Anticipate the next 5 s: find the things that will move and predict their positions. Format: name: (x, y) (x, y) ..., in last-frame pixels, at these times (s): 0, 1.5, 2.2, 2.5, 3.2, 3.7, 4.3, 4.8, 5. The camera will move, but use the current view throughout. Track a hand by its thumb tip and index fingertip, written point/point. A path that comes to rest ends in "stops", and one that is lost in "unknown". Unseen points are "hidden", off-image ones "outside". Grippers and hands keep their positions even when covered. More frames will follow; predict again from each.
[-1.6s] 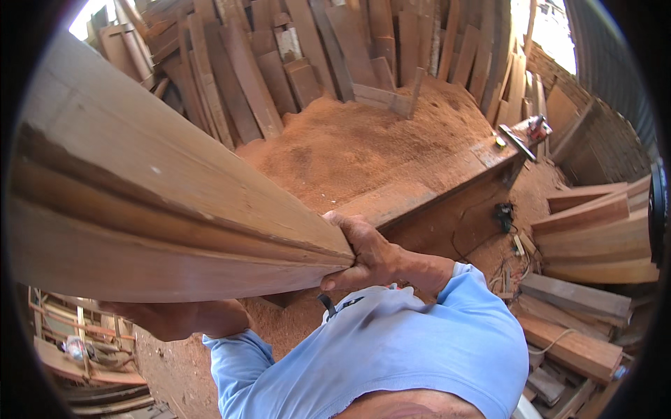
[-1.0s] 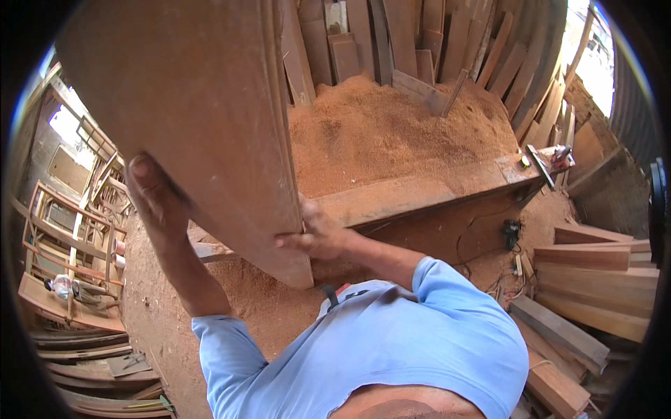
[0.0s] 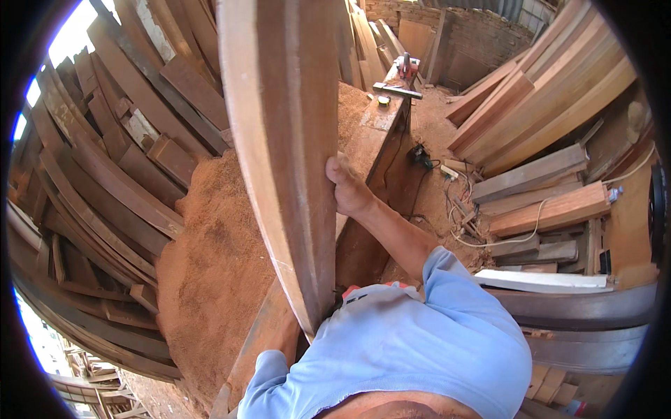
long wooden plank with a notch: (291, 168) (330, 248) (316, 246) (318, 244) (346, 172) (359, 150) (363, 150) (366, 134) (368, 133)
left hand: (315, 302)/(314, 299) (280, 357)/(285, 352) (264, 336)/(267, 342) (270, 300)/(276, 308) (341, 182)/(327, 173) (362, 147)/(349, 150) (365, 153)/(354, 152) (367, 134)/(355, 128) (373, 131)/(362, 128)
right hand: (334, 162)/(295, 157) (346, 234)/(330, 237) (325, 232)/(331, 240) (326, 234)/(329, 241) (375, 164)/(374, 169) (388, 115)/(388, 118) (387, 117)/(386, 119) (391, 124)/(389, 127) (396, 129)/(394, 133)

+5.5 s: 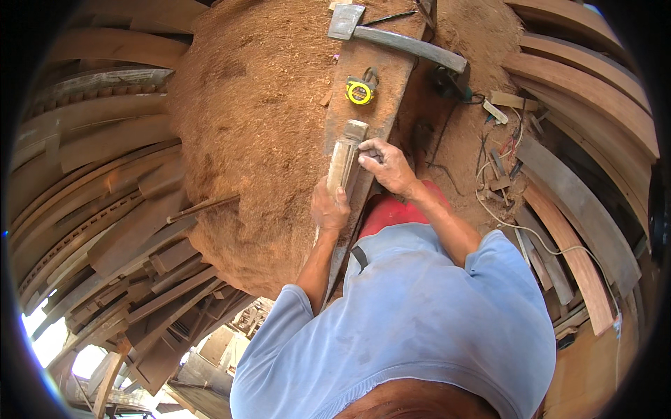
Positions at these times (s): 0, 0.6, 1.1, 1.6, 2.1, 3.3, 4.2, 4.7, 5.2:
long wooden plank with a notch: (337, 189) (337, 187) (340, 187) (339, 190) (335, 204) (331, 222) (324, 207) (316, 203) (317, 199)
axe-like hammer with a grey handle: (394, 41) (394, 41) (394, 41) (375, 49) (379, 194) (353, 218) (422, 248) (441, 248) (429, 247)
left hand: (341, 187)/(327, 177) (345, 188)/(329, 175) (347, 186)/(329, 175) (346, 185)/(328, 172) (344, 178)/(329, 162) (336, 228)/(324, 207) (328, 203)/(309, 181) (316, 195)/(303, 174) (316, 192)/(305, 171)
right hand: (361, 161)/(365, 150) (354, 155)/(365, 146) (402, 78)/(406, 55) (399, 70)/(408, 58) (369, 192)/(374, 188) (342, 212)/(348, 210) (415, 242)/(420, 243) (434, 241)/(437, 243) (423, 239)/(427, 242)

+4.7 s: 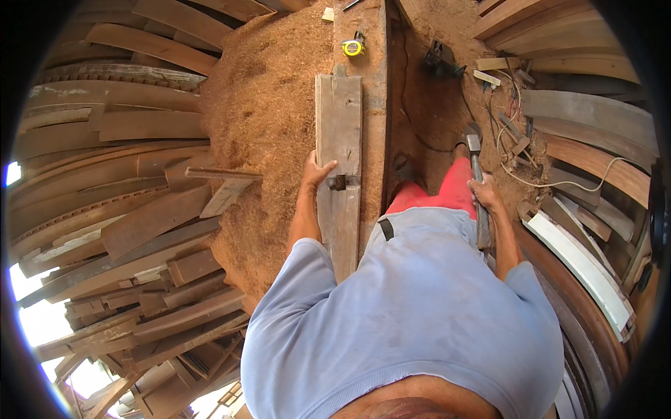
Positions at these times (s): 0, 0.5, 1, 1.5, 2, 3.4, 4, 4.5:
long wooden plank with a notch: (340, 176) (340, 173) (341, 174) (345, 175) (353, 173) (370, 175) (369, 173) (359, 160)
axe-like hammer with a grey handle: (478, 180) (467, 189) (466, 191) (461, 190) (454, 190) (458, 188) (475, 136) (488, 119)
left hand: (337, 163)/(323, 151) (337, 160)/(325, 149) (337, 157)/(326, 149) (325, 145)/(331, 147) (335, 147)/(334, 146) (368, 144)/(346, 134) (366, 135)/(346, 130) (363, 119)/(344, 121)
right hand: (469, 180)/(473, 185) (458, 187)/(464, 191) (458, 191)/(463, 194) (456, 192)/(460, 195) (448, 194)/(453, 196) (453, 190)/(457, 194) (466, 144)/(473, 139) (486, 131)/(490, 128)

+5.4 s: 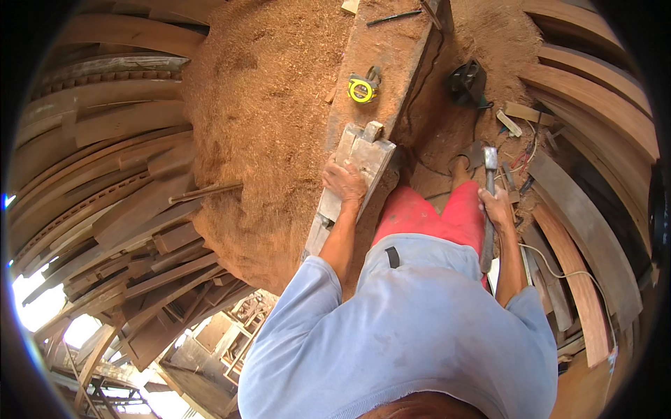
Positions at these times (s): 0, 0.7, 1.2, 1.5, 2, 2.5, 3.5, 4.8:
long wooden plank with a notch: (333, 204) (345, 211) (338, 203) (336, 200) (341, 217) (337, 221) (338, 207) (336, 205)
axe-like hammer with a grey handle: (490, 194) (406, 185) (381, 165) (381, 167) (387, 172) (389, 186) (419, 215) (462, 225)
left hand: (349, 161)/(334, 156) (340, 222)/(327, 201) (330, 207)/(317, 188) (328, 207)/(317, 187) (340, 235)/(328, 215) (341, 232)/(330, 205) (341, 209)/(329, 188) (338, 185)/(328, 163)
right hand: (481, 190)/(483, 195) (402, 160)/(403, 163) (375, 145)/(376, 149) (377, 145)/(376, 150) (380, 152)/(379, 156) (382, 166)/(383, 167) (419, 194)/(417, 195) (466, 208)/(464, 211)

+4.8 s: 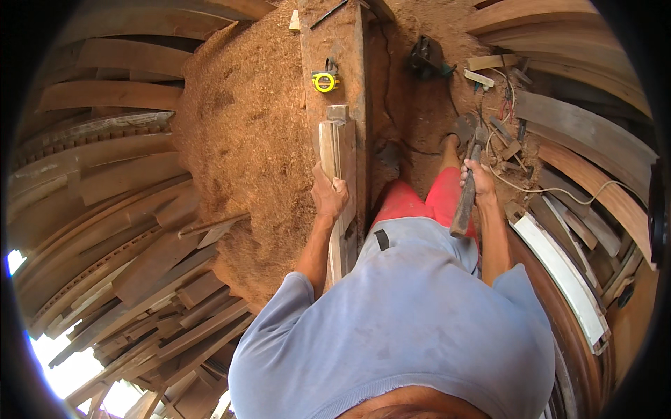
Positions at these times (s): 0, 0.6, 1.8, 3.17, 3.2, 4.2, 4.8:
long wooden plank with a notch: (340, 199) (336, 195) (337, 188) (292, 225) (295, 224) (336, 209) (336, 209)
axe-like hammer with a grey handle: (470, 178) (486, 170) (494, 233) (487, 178) (488, 177) (469, 238) (415, 386)
wood chisel: hidden hidden hidden hidden hidden (444, 191) (285, 167)
left hand: (335, 180)/(320, 161) (333, 181)/(311, 169) (333, 163)/(320, 154) (282, 182)/(256, 173) (283, 183)/(258, 172) (444, 218)/(458, 206) (286, 150)/(279, 145)
right hand: (467, 159)/(466, 164) (480, 165)/(481, 168) (489, 224)/(487, 231) (499, 173)/(494, 173) (500, 173)/(495, 173) (457, 228)/(455, 229) (389, 385)/(399, 360)

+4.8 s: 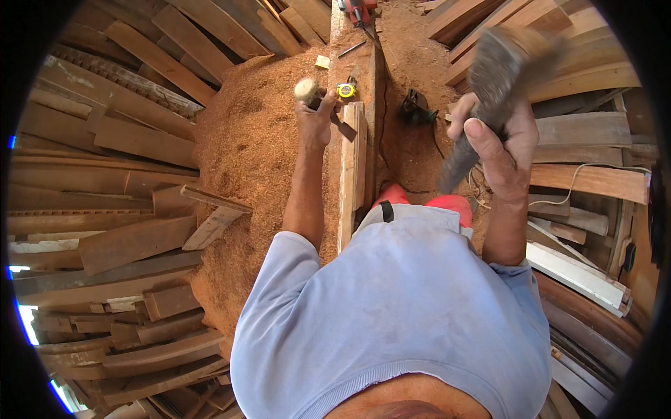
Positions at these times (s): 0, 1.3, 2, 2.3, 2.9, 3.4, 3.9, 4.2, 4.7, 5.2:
long wooden plank with a notch: (350, 183) (350, 183) (350, 183) (350, 183) (350, 183) (348, 201) (355, 193) (355, 187) (352, 186) (339, 198)
axe-like hammer with a grey handle: (491, 105) (399, 97) (380, 105) (386, 106) (375, 109) (333, 110) (291, 120) (310, 110) (417, 109) (414, 107)
wood chisel: (326, 110) (341, 114) (332, 124) (316, 128) (333, 128) hidden hidden hidden (376, 126) (359, 98)
left hand: (332, 92)/(326, 91) (357, 110)/(352, 106) (348, 109)/(343, 104) (316, 111)/(307, 110) (350, 107)/(345, 101) (359, 186)/(333, 172) (369, 193)/(348, 183) (368, 192)/(347, 182) (366, 192)/(346, 184) (342, 190)/(329, 186)
right hand: (473, 117)/(467, 111) (369, 111)/(374, 101) (372, 116)/(371, 100) (381, 117)/(380, 103) (371, 113)/(370, 98) (325, 125)/(320, 108) (294, 130)/(297, 120) (312, 125)/(316, 113) (405, 122)/(404, 108) (400, 123)/(396, 102)

